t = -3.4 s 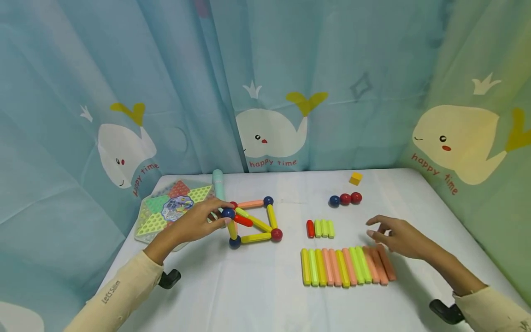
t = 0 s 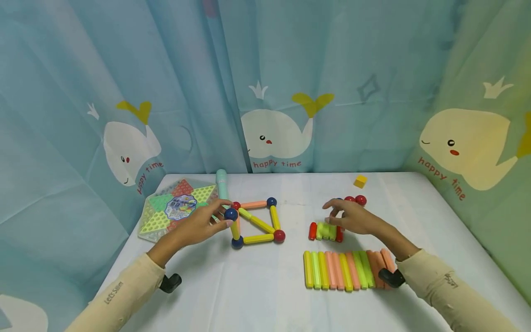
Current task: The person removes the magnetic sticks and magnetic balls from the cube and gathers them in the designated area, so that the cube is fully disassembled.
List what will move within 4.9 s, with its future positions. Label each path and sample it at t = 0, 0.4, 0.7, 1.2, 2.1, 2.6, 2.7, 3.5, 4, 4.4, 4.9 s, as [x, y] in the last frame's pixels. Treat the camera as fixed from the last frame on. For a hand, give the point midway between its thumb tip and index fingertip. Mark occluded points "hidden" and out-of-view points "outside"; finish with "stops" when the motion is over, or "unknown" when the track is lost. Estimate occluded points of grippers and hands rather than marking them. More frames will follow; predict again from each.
blue magnetic ball: [231, 215] [231, 215] [231, 215] [231, 213] [248, 204] [339, 192] [355, 190] [372, 200] stops
left hand: [244, 215] [246, 234] [249, 236] [249, 234] [249, 237] stops
right hand: [334, 216] [275, 213] [246, 214] [236, 218] [255, 206] [344, 194] [361, 192] [383, 203] [387, 197] [335, 191] [248, 226]

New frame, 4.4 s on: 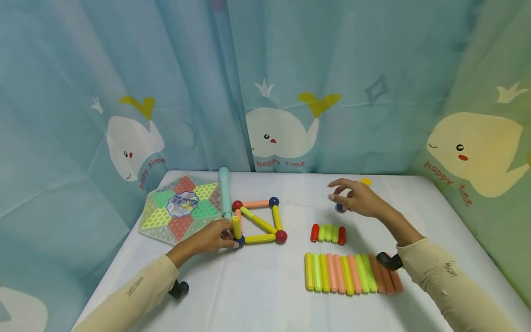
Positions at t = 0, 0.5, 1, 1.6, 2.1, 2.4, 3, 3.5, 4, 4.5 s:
long yellow magnetic stick: [237, 228] [237, 228] [238, 226] [302, 226] [408, 266] [411, 275] [403, 278] [400, 267] stops
left hand: [248, 240] [248, 241] [249, 240] [250, 241] [251, 242] [250, 242] [250, 243] [250, 242] [247, 235] [253, 228]
right hand: [339, 193] [250, 226] [244, 225] [304, 215] [405, 253] [409, 260] [403, 261] [406, 258] [379, 244] [314, 230]

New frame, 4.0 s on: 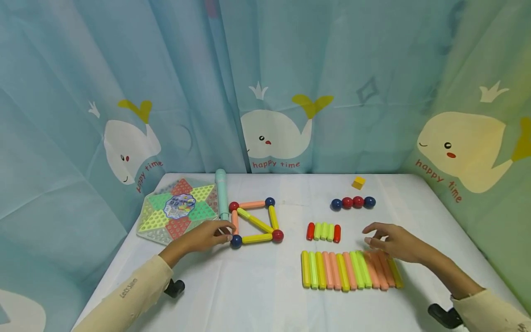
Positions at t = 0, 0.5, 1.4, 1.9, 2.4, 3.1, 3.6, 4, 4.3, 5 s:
red magnetic ball: [278, 236] [278, 236] [278, 239] [279, 238] [279, 238] [279, 237] [282, 238] [285, 237] [284, 237] [311, 228]
left hand: [244, 234] [250, 228] [255, 203] stops
right hand: [373, 240] [309, 228] [289, 237] [289, 239] [288, 242] [285, 243] [287, 243] [288, 244] [288, 245] [315, 236]

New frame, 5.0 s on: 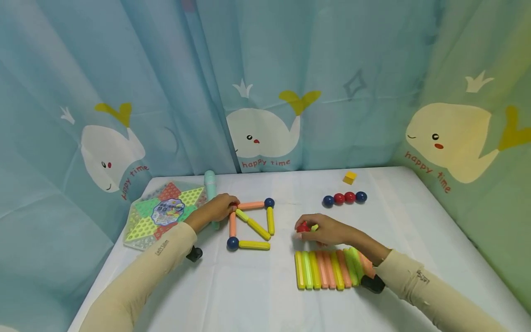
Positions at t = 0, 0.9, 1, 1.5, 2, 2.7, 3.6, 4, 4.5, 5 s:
red magnetic ball: [304, 228] [378, 195] [376, 196] stops
long yellow magnetic stick: [270, 221] [270, 221] [270, 221] [270, 221] [270, 221] [270, 221] [270, 221] [270, 221] [278, 220] [284, 215]
right hand: [308, 235] [385, 197] [383, 198] [384, 198] [382, 198] [383, 200] [312, 196] [281, 209] stops

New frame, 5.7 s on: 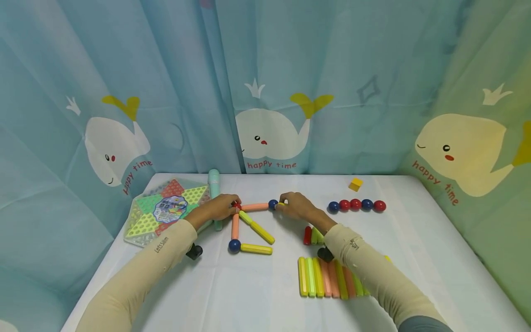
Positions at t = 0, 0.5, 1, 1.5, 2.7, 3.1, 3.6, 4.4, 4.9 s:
long yellow magnetic stick: [284, 206] [320, 212] [406, 251] [411, 276] [402, 268] stops
blue magnetic ball: [273, 205] [273, 205] [273, 205] [273, 205] [273, 205] [275, 202] [275, 202] [301, 200] [386, 194]
right hand: [288, 207] [320, 210] [402, 241] [408, 262] [289, 203] [281, 208] [280, 208] [307, 204] [393, 196]

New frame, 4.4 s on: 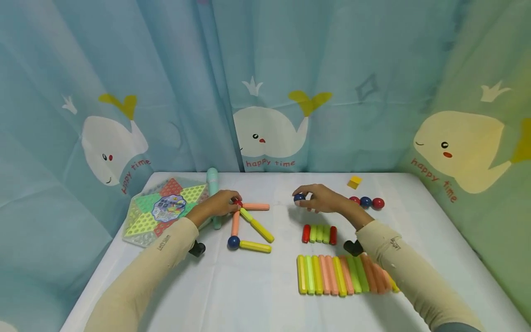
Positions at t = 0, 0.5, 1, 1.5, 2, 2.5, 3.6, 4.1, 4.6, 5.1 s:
blue magnetic ball: [300, 198] [384, 191] [393, 203] stops
long yellow magnetic stick: [262, 231] [262, 231] [262, 231] [262, 231] [262, 231] [262, 231] [278, 223] [378, 241] [409, 266] [408, 272]
right hand: [306, 202] [391, 193] [401, 204] [405, 205] [392, 194] [290, 211] [279, 218] [378, 231] [411, 253] [411, 257]

